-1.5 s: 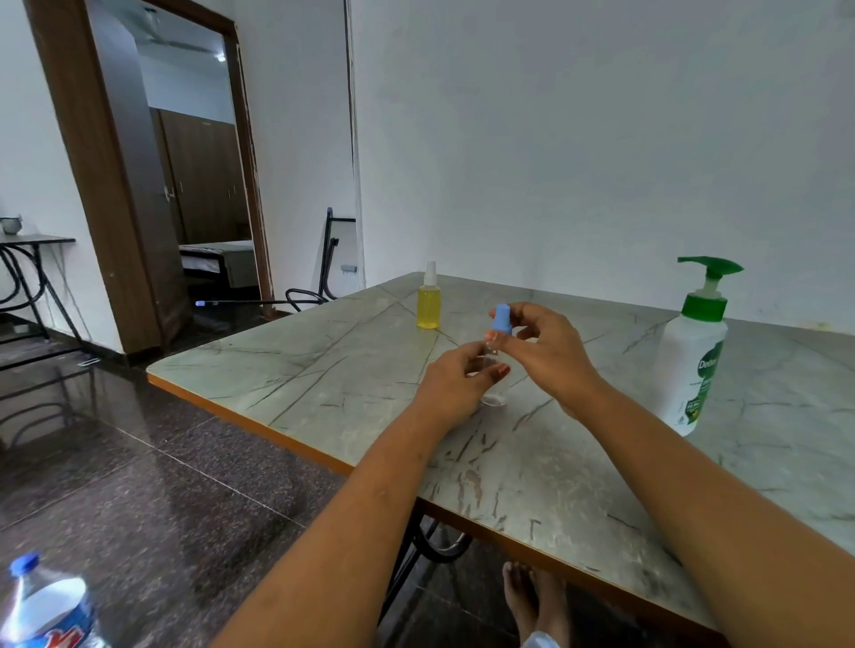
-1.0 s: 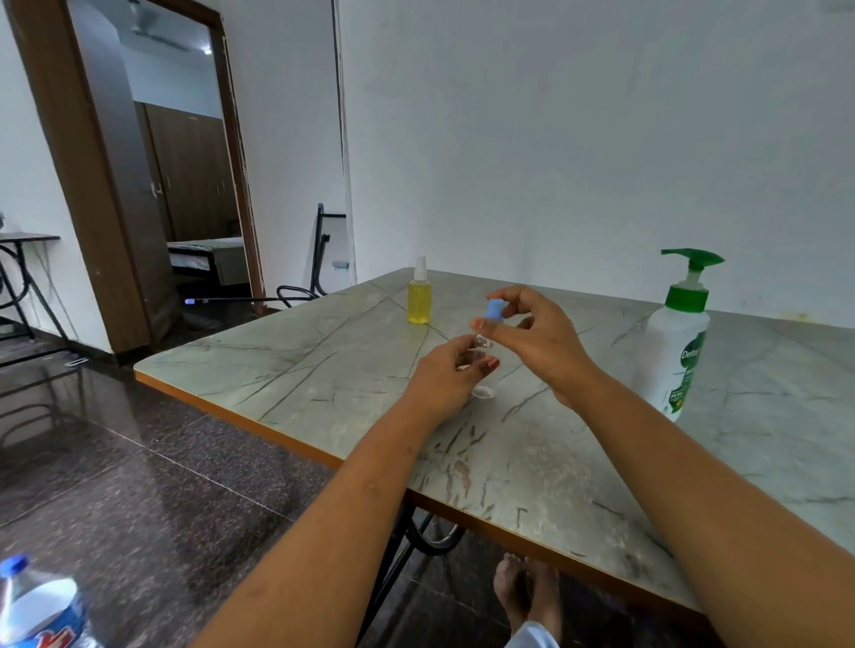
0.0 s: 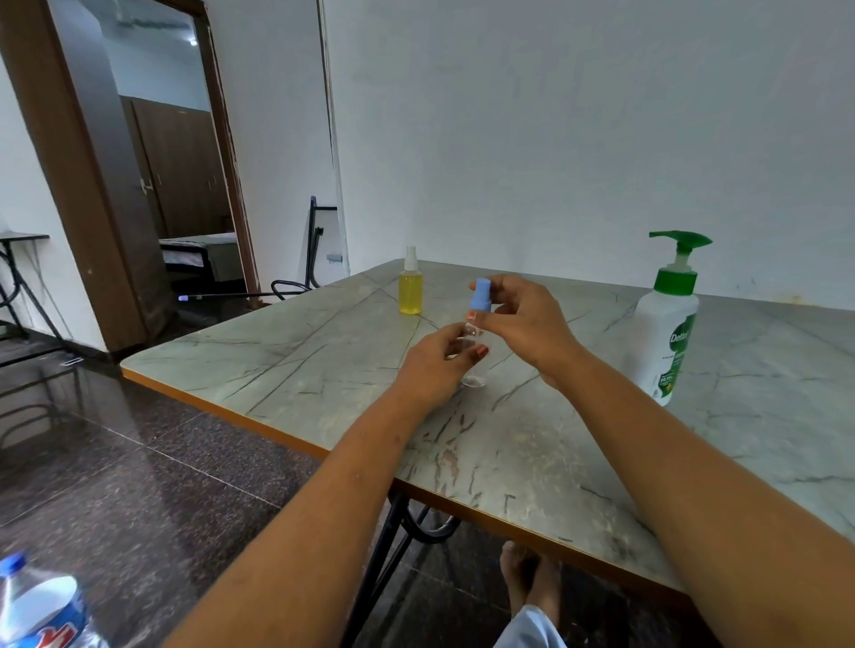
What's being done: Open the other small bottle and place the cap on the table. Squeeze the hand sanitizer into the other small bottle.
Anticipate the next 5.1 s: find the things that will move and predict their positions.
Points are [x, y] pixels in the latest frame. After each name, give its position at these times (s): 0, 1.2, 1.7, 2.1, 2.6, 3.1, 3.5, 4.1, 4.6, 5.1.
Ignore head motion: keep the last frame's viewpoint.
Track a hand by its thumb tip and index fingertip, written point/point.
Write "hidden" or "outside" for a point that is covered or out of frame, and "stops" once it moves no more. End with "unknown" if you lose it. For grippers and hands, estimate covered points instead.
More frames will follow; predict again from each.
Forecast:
small clear plastic bottle: [473, 357] [464, 344] [467, 345] [466, 342] [469, 346] [482, 346] [484, 348] stops
blue spray cap with tube: [481, 297] [521, 357] [516, 363] [521, 368] stops
white sanitizer bottle with green pump: [663, 334] [663, 334] [663, 334] [663, 334] [663, 334] [643, 344] [630, 342] [580, 366] [575, 367] [567, 369]
left hand: [484, 341]/[478, 320] [471, 336]/[463, 323] [472, 338]/[465, 323] [480, 345]/[461, 321] [481, 350]/[465, 326] [500, 366]/[477, 339] [500, 346]/[479, 318] [503, 346]/[487, 321] [506, 345]/[490, 319] [502, 347]/[493, 328]
right hand: [466, 313]/[471, 282] [514, 374]/[521, 348] [500, 372]/[520, 338] [500, 390]/[528, 313] [566, 292]/[591, 238] [593, 314]/[686, 213] [606, 322]/[658, 218] [534, 366]/[512, 271] [525, 363]/[513, 267] [516, 360]/[508, 275]

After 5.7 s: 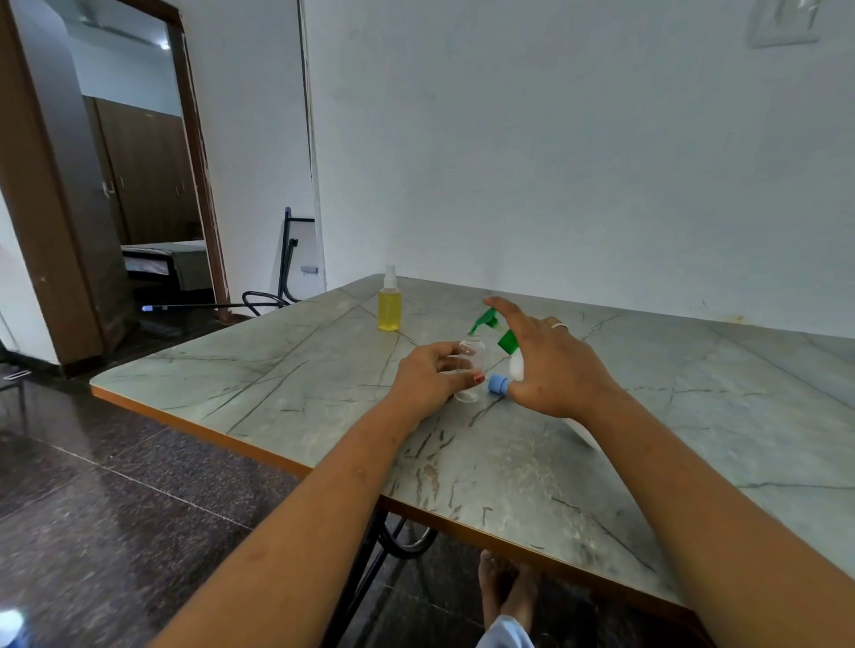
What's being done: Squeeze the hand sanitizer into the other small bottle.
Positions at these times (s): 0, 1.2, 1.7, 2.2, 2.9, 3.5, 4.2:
white sanitizer bottle with green pump: [542, 386] [539, 384] [540, 385] [541, 383] [560, 374] [539, 384] [543, 384]

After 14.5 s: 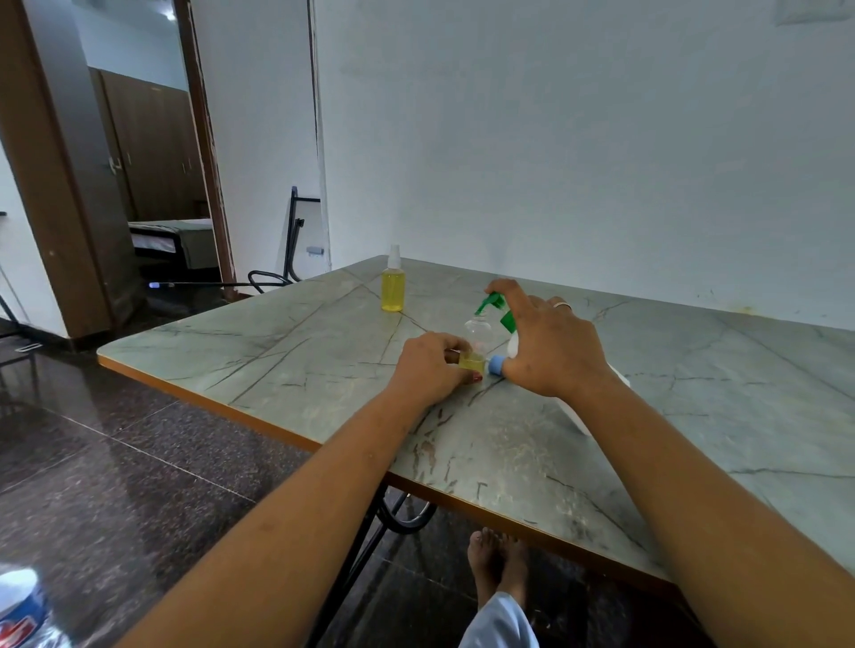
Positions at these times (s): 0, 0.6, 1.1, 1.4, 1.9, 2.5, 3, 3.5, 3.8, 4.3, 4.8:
right hand: [492, 357]/[492, 286] [489, 357]/[490, 281] [492, 358]/[494, 288] [497, 359]/[495, 291] [489, 357]/[492, 267] [491, 357]/[492, 278] [491, 358]/[494, 280] [494, 359]/[496, 288] [494, 359]/[494, 288] [492, 360]/[491, 283] [495, 360]/[489, 284]

